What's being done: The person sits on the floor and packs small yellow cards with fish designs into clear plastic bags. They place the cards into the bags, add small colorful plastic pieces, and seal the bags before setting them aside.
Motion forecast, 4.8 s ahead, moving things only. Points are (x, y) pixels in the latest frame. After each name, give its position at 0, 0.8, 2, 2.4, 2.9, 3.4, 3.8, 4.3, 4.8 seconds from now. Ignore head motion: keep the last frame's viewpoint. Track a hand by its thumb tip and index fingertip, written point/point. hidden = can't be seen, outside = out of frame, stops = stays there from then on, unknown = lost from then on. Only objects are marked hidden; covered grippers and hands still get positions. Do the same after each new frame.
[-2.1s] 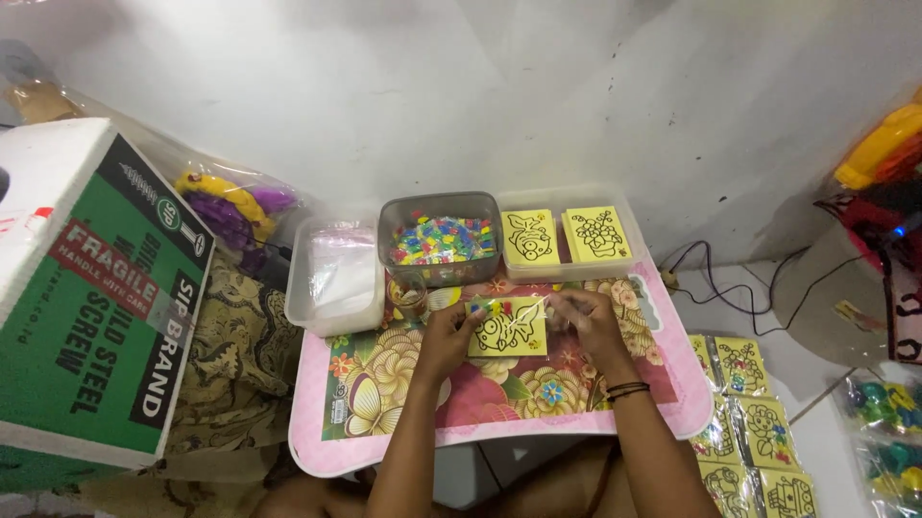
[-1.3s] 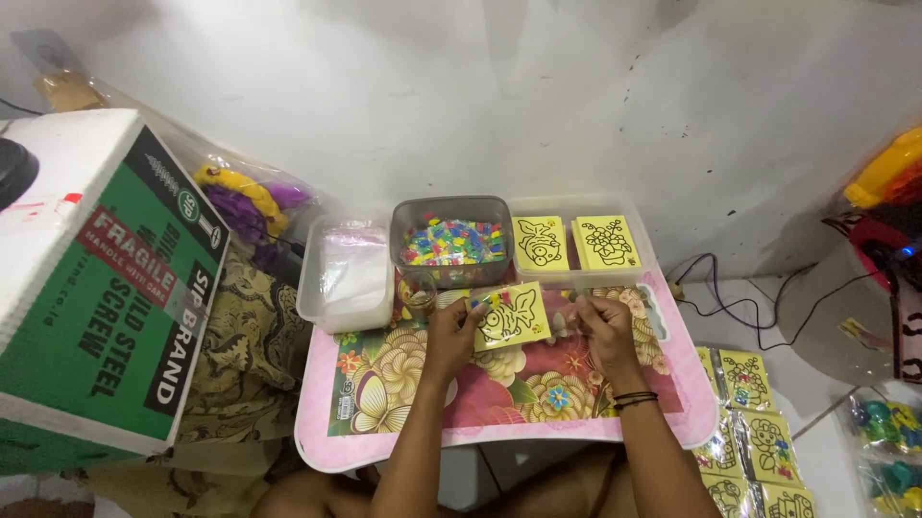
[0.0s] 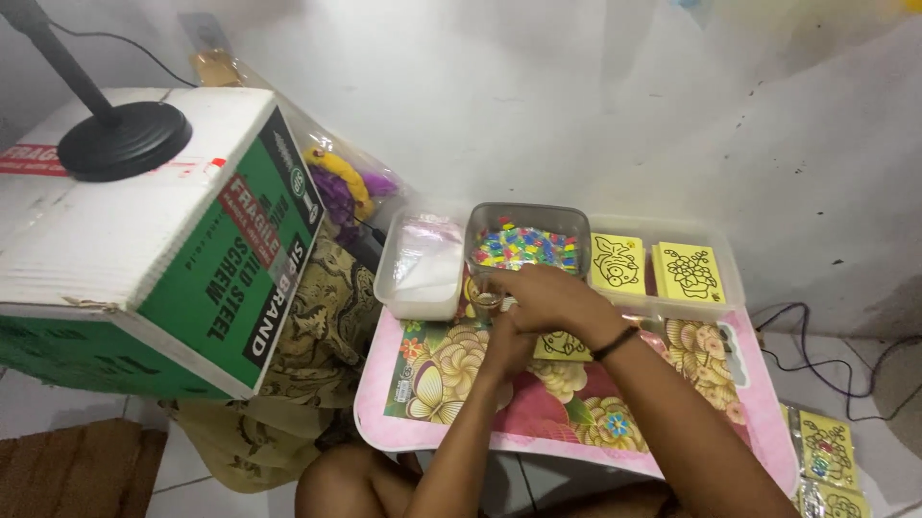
yellow fish card in clear plastic bag: (559, 344) (565, 341) (574, 330) stops
thin wooden stick: hidden hidden (611, 270) (690, 325) (649, 330) (645, 336) (645, 336) stops
right hand: (517, 309)/(487, 275) (500, 308)/(488, 304) (594, 257)/(593, 261) (693, 314)/(693, 326) (649, 321)/(654, 322) (655, 331)/(659, 336) (652, 330)/(657, 336) (658, 330)/(660, 335) (671, 322)/(673, 324)

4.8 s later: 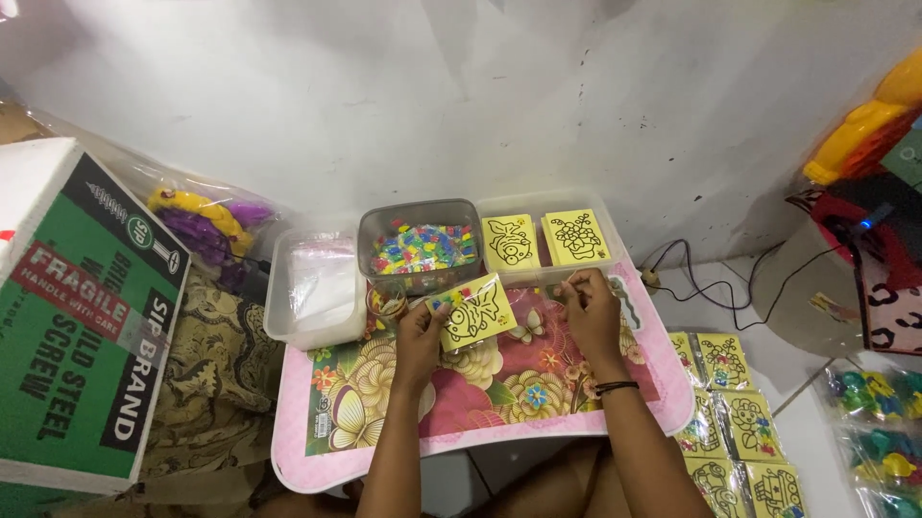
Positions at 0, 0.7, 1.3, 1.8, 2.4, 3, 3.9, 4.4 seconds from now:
yellow fish card in clear plastic bag: (475, 312) (476, 315) (479, 313) (478, 315) (477, 314) (476, 316) (491, 330) (491, 331)
left hand: (444, 306)/(456, 310) (445, 309)/(457, 311) (446, 308)/(460, 311) (446, 308)/(458, 311) (446, 308)/(458, 310) (444, 308)/(456, 307) (464, 321)/(470, 325) (467, 319)/(473, 319)
right hand: (565, 285)/(567, 286) (566, 296)/(562, 290) (566, 290)/(563, 283) (568, 288)/(567, 285) (574, 283)/(570, 284) (570, 283)/(582, 274) (528, 323)/(531, 309) (526, 333)/(532, 328)

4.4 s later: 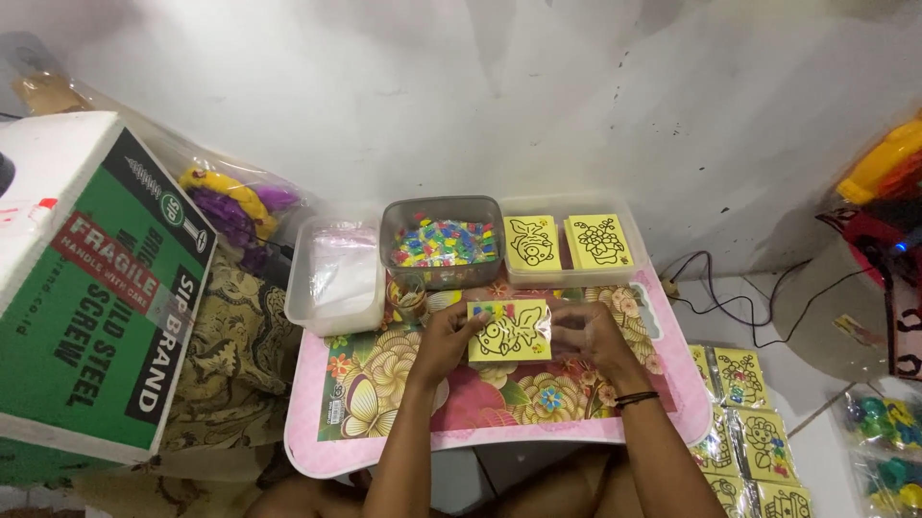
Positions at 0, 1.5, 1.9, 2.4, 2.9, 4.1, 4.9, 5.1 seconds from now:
yellow fish card in clear plastic bag: (509, 329) (507, 327) (507, 327) (510, 329) (510, 330) (536, 344) (527, 326) (522, 335)
left hand: (485, 316)/(490, 316) (494, 331)/(493, 311) (493, 332)/(494, 311) (495, 334)/(496, 313) (496, 331)/(497, 314) (510, 347)/(503, 337) (491, 331)/(496, 327) (491, 320)/(485, 295)
right hand: (544, 334)/(550, 330) (540, 328)/(537, 320) (538, 334)/(533, 331) (535, 338)/(526, 334) (542, 325)/(530, 325) (557, 306)/(576, 266) (552, 323)/(565, 262) (547, 332)/(554, 270)

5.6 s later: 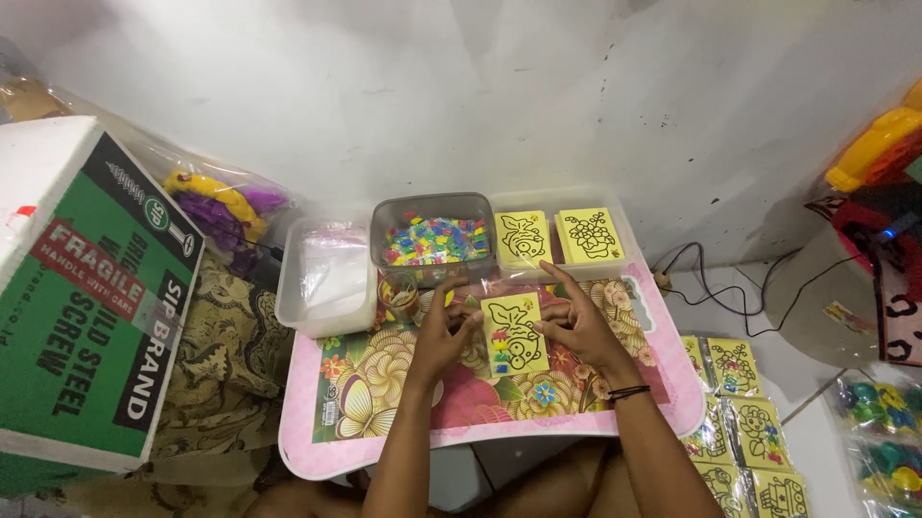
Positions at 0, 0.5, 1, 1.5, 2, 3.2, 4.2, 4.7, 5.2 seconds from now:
yellow fish card in clear plastic bag: (514, 334) (513, 340) (513, 344) (513, 349) (515, 347) (512, 355) (514, 347) (516, 339) (512, 339)
left hand: (476, 314)/(466, 282) (477, 316)/(483, 297) (474, 309)/(481, 305) (472, 309)/(479, 320) (483, 322)/(482, 316) (472, 316)/(477, 332) (477, 319)/(478, 327) (495, 332)/(499, 320) (497, 332)/(501, 302)
right hand: (538, 327)/(545, 264) (536, 325)/(529, 281) (535, 328)/(533, 303) (534, 328)/(536, 314) (540, 326)/(539, 314) (537, 318)/(537, 325) (540, 313)/(536, 318) (538, 312)/(544, 303) (515, 323)/(511, 300)

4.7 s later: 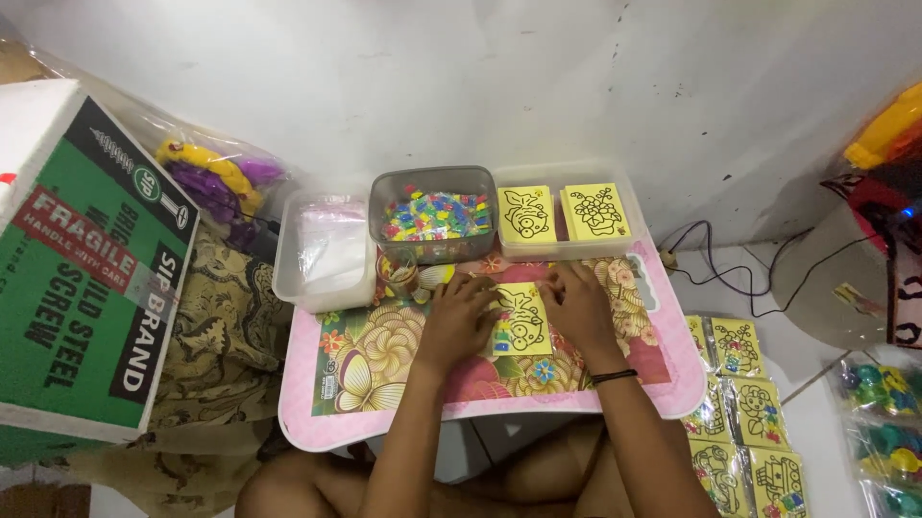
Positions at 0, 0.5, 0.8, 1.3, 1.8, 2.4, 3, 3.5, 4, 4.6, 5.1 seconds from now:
yellow fish card in clear plastic bag: (519, 319) (515, 319) (512, 316) (512, 313) (512, 313) stops
left hand: (497, 311)/(502, 299) (499, 312)/(504, 281) (493, 308)/(504, 280) (502, 309)/(503, 283) (503, 309)/(503, 284) (505, 307)/(501, 281) (491, 298)/(492, 296) (502, 316)/(492, 285) stops
right hand: (541, 292)/(548, 283) (518, 303)/(514, 280) (511, 313)/(507, 281) (510, 316)/(506, 283) (509, 318)/(503, 282) (511, 313)/(505, 282) (529, 295)/(527, 292) (501, 333)/(487, 295) (499, 331)/(487, 300) (509, 304)/(502, 290) (540, 285)/(541, 280)

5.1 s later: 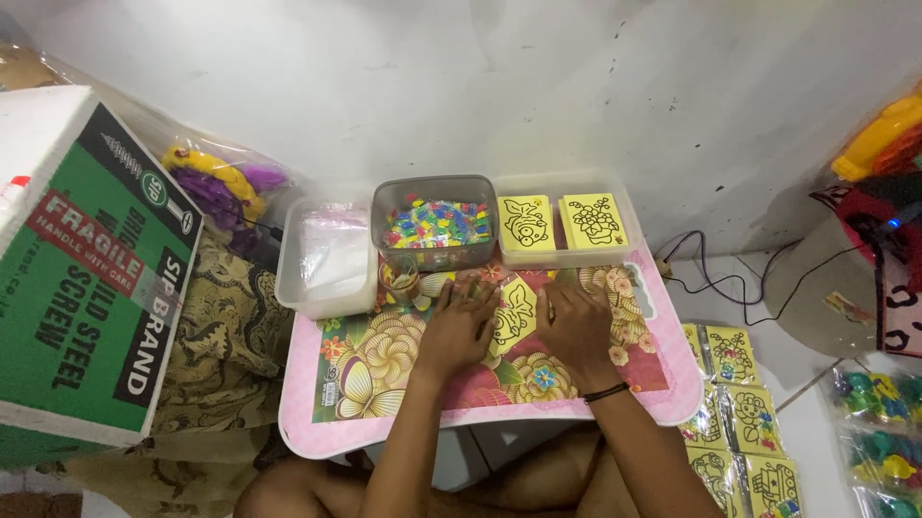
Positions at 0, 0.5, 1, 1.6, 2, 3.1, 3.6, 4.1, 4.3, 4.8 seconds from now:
yellow fish card in clear plastic bag: (510, 314) (510, 314) (513, 314) (520, 333) (517, 326) (518, 316) (554, 307) (692, 321) (778, 342) (818, 402)
left hand: (493, 322)/(499, 293) (495, 323)/(500, 293) (497, 322)/(495, 293) (498, 314)/(483, 270) (489, 313)/(487, 277) (487, 308)/(485, 319) (479, 303)/(478, 326) (485, 304)/(487, 319) (489, 306)/(492, 321) (486, 306)/(485, 314)
right hand: (541, 293)/(542, 287) (516, 306)/(518, 296) (526, 305)/(540, 294) (534, 307)/(541, 277) (540, 309)/(543, 270) (541, 309)/(550, 266) (580, 306)/(589, 270) (729, 331)/(754, 298) (816, 354)/(845, 333) (858, 412)/(872, 398)

